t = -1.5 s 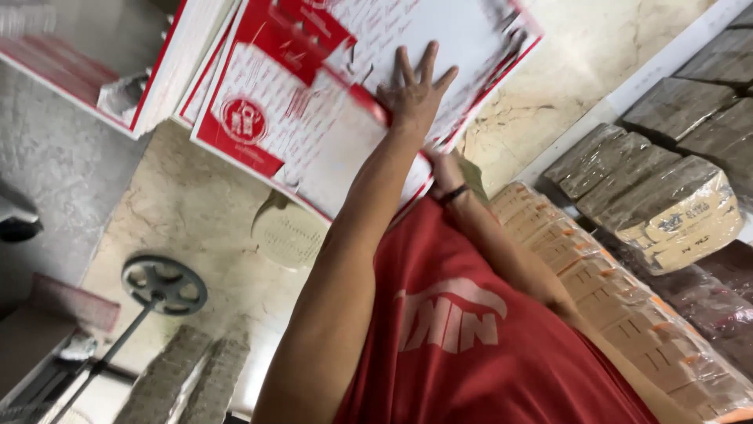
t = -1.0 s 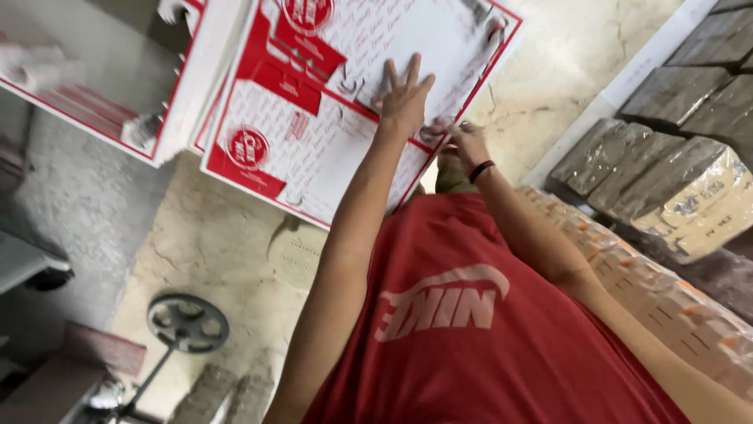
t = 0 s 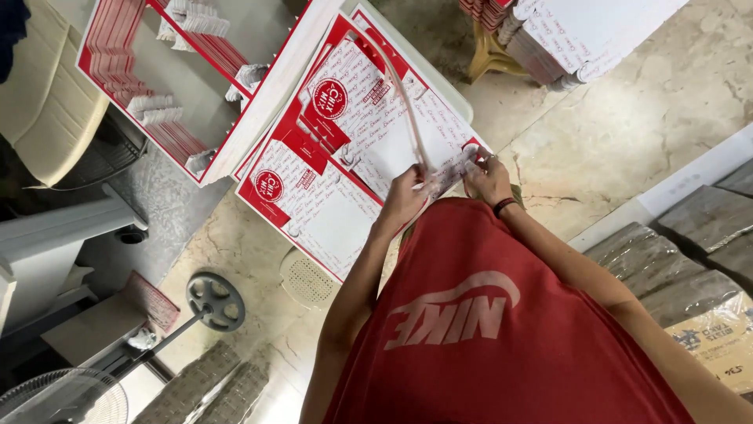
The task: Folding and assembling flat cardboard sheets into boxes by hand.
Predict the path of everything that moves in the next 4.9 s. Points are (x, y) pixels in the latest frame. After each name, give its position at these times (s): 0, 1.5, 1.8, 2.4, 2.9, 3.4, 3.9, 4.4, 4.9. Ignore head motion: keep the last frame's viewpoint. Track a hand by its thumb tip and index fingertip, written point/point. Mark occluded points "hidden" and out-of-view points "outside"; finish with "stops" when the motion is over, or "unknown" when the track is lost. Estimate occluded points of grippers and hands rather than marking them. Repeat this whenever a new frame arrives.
red and white die-cut box blank: (382, 118) (484, 91) (565, 36) (502, 87) outside outside outside outside outside
red-edged cardboard sheet frame: (351, 168) (345, 167) (350, 158) (344, 162) (344, 162) (344, 162) (344, 162) (345, 153) (356, 165)
two-panel printed cardboard sheet: hidden (362, 132) (362, 132) (362, 132) (362, 132) (362, 132) (362, 132) (375, 126) (387, 137)
left hand: (437, 187)/(432, 178) (431, 220)/(425, 208) (461, 212)/(442, 158) (386, 99)/(371, 77) outside outside outside (342, 241)/(324, 246) (345, 281)/(343, 280)
right hand: (467, 163)/(477, 146) (533, 109)/(536, 112) (586, 109)/(583, 102) (623, 86)/(623, 81) outside outside outside (491, 158)/(497, 165) (404, 212)/(408, 226)

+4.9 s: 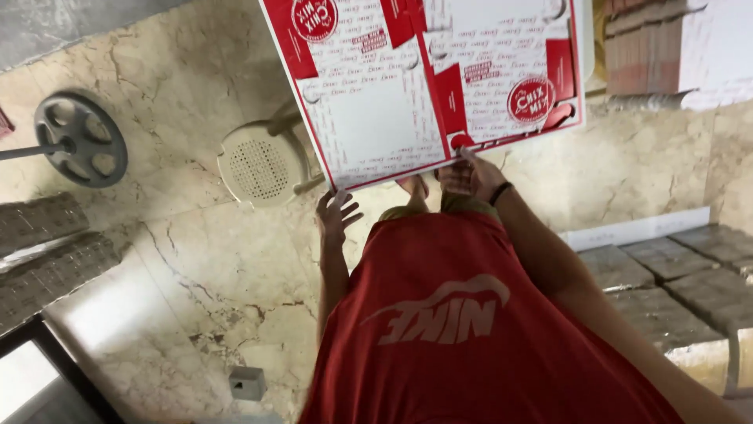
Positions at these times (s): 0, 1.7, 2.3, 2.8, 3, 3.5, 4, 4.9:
red and white die-cut box blank: (359, 82) (352, 94) (357, 87) (360, 105) (356, 108) (355, 107) (366, 109) (358, 79)
red-edged cardboard sheet frame: (426, 65) (420, 79) (425, 72) (429, 108) (430, 120) (430, 126) (440, 131) (419, 64)
two-panel printed cardboard sheet: (482, 53) (476, 78) (483, 71) (480, 113) (471, 125) (462, 137) (466, 107) (474, 45)
left hand: (344, 189)/(334, 188) (407, 152)/(391, 96) (393, 156)/(403, 107) (339, 163)/(383, 146) (333, 160)/(380, 143) (332, 153)/(375, 141) (342, 153)/(381, 143) (323, 123)/(301, 81)
right hand: (462, 146)/(452, 163) (441, 163)/(437, 152) (446, 153)/(442, 154) (357, 178)/(359, 192) (353, 179)/(352, 192) (331, 187)/(329, 200) (338, 181)/(324, 194) (498, 175)/(504, 174)

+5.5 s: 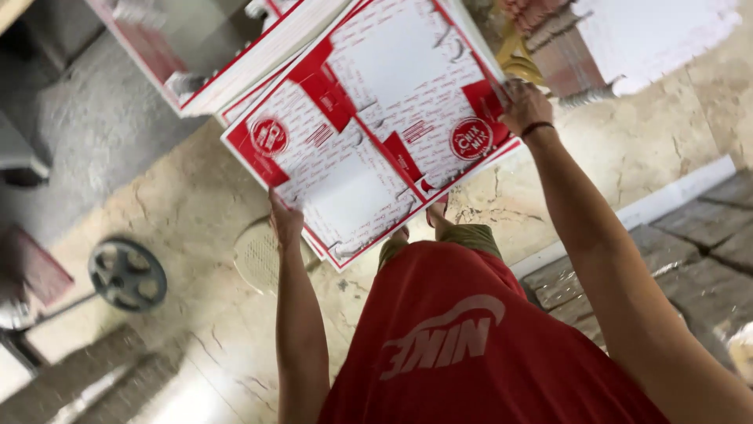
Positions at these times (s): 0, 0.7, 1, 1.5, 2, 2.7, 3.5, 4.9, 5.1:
red-edged cardboard sheet frame: (367, 127) (371, 128) (366, 126) (364, 121) (365, 119) (372, 129) (374, 125) (339, 23) outside
two-panel printed cardboard sheet: (406, 94) (421, 103) (417, 100) (414, 94) (416, 96) (417, 106) (402, 119) stops
left hand: (291, 210)/(267, 185) (290, 211)/(275, 186) (301, 220)/(253, 206) (329, 247)/(305, 259) (287, 207)/(277, 179) (280, 208)/(272, 189) (280, 203)/(272, 186) (203, 159)/(181, 111) (126, 103)/(96, 46)
right hand: (502, 112)/(506, 84) (479, 57)/(448, 26) (481, 58)/(466, 32) (478, 50)/(446, 31) (480, 49)/(455, 25) (477, 54)/(468, 35) (486, 74)/(478, 46) outside outside

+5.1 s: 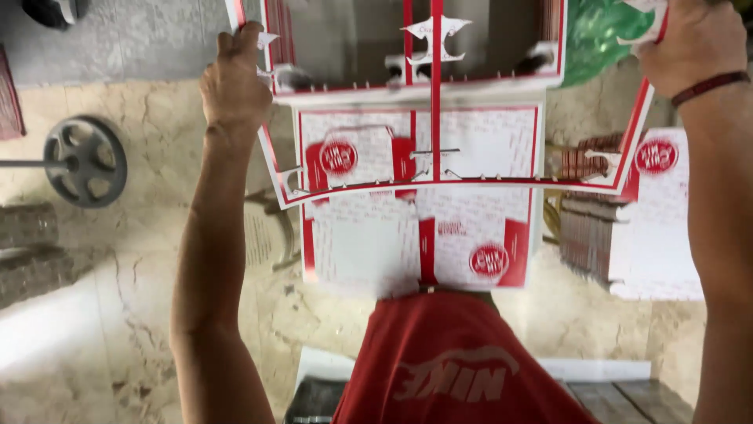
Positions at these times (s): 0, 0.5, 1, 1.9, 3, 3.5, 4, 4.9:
red and white die-cut box blank: (359, 206) (359, 206) (359, 206) (359, 206) (392, 233) (499, 236) (641, 215) (629, 212)
red-edged cardboard sheet frame: (437, 47) outside outside outside stops
left hand: (246, 89)/(256, 35) outside outside outside (380, 296)/(365, 272) (465, 291)/(453, 270) (612, 269)/(599, 242) (623, 173)/(585, 148)
right hand: (640, 38)/(669, 14) outside outside outside (444, 275)/(458, 262) (557, 287)/(565, 278) (725, 265)/(736, 261) (703, 275)/(711, 272)

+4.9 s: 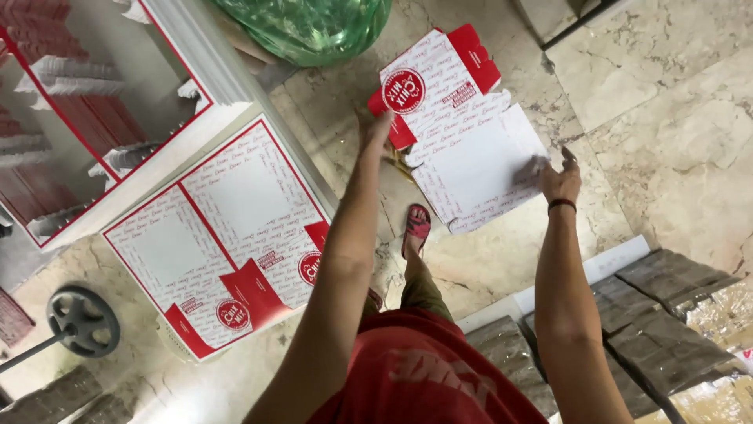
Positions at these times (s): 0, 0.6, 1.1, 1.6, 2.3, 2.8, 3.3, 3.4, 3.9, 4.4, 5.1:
red and white die-cut box blank: (461, 130) (468, 114) (495, 111) stops
two-panel printed cardboard sheet: (224, 241) (224, 241) (220, 251) (197, 261) (179, 265) (186, 257) (170, 259) (176, 259) (196, 250) (171, 272) (196, 269)
left hand: (394, 113)/(357, 107) (407, 213)/(388, 185) (197, 334)/(184, 333) (203, 340)/(176, 333) (323, 254)/(287, 211) (270, 228)/(265, 183) (288, 221)/(276, 184) (292, 219)/(276, 185) (259, 228)/(262, 187) (254, 299)/(226, 258) (238, 315)/(208, 279)
right hand: (540, 160)/(553, 149) (539, 149)/(571, 140) (334, 256)/(355, 261) (322, 268)/(340, 266) (290, 276)/(305, 298) (295, 213)/(294, 240) (259, 221)/(265, 252) (265, 217)/(268, 247) (339, 256)/(353, 255) (236, 328)/(243, 342) (253, 320)/(266, 317)

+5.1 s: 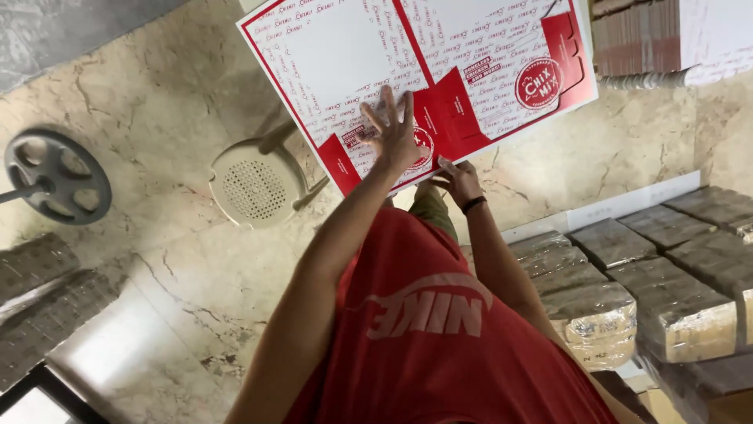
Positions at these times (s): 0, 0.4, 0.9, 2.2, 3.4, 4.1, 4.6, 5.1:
two-panel printed cardboard sheet: (424, 65) (418, 69) (427, 73) (418, 44) (423, 37) (418, 46) (422, 58) (431, 50)
left hand: (421, 151)/(408, 92) (413, 146)/(406, 92) (416, 160)/(398, 99) (326, 140)/(295, 128) (325, 138)/(328, 144) (303, 125)/(316, 131) (340, 162)/(347, 156) (368, 118)/(330, 103)
right hand: (437, 160)/(444, 163) (438, 165)/(443, 182) (404, 183)/(401, 193) (394, 194)/(379, 195) (321, 122)/(345, 136) (344, 145)/(353, 144) (440, 122)/(467, 103) (432, 101)/(457, 110)

